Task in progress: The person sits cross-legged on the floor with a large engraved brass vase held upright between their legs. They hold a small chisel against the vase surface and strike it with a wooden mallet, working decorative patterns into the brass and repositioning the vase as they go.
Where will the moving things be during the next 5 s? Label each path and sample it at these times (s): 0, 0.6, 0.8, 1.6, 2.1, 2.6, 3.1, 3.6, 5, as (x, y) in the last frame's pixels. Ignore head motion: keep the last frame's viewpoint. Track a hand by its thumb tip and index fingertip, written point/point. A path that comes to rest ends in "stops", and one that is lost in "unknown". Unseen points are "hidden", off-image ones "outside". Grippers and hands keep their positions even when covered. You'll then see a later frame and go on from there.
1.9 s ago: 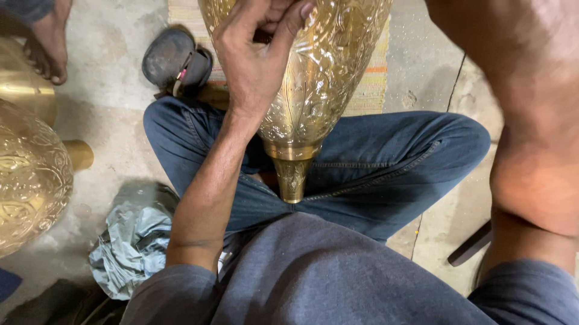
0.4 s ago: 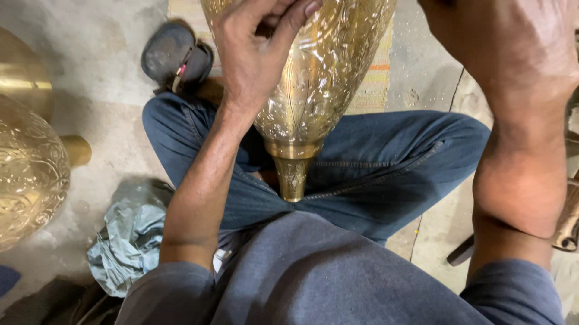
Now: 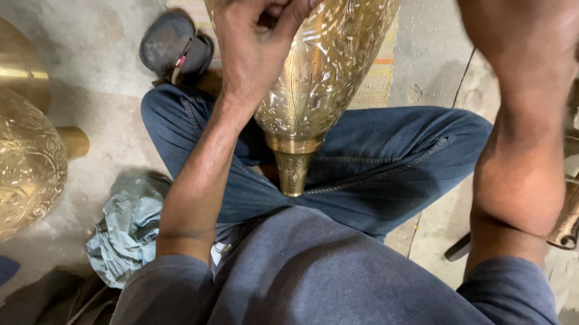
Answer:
wooden mallet: hidden hidden hidden hidden hidden hidden hidden (434, 37) (417, 47)
left hand: outside outside (314, 1)/outside (317, 1)/outside (320, 4)/outside (319, 8)/outside (318, 11)/(306, 3) (317, 11)/(304, 4) (309, 13)/(300, 12)

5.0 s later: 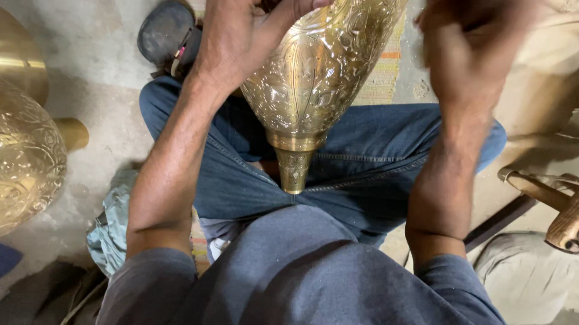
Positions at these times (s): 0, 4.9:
large engraved brass vase: (306, 67) (308, 32)
wooden mallet: (426, 41) (454, 0)
left hand: (314, 2)/(304, 1) outside
right hand: (436, 14)/(446, 13) outside

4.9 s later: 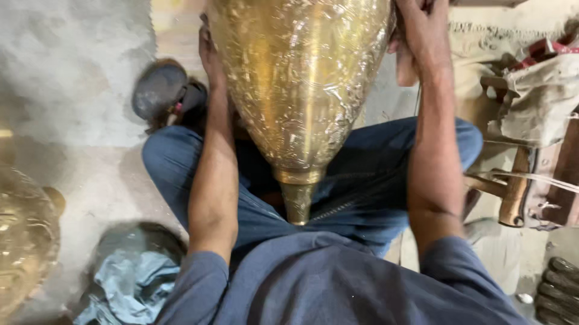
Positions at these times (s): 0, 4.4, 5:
large engraved brass vase: (301, 81) (324, 110) (324, 110)
small metal chisel: (204, 22) (339, 53) hidden
left hand: outside (332, 69)/(328, 58) (332, 69)/(330, 57)
right hand: outside/(392, 1) (387, 50)/(395, 55) (394, 45)/(402, 58)

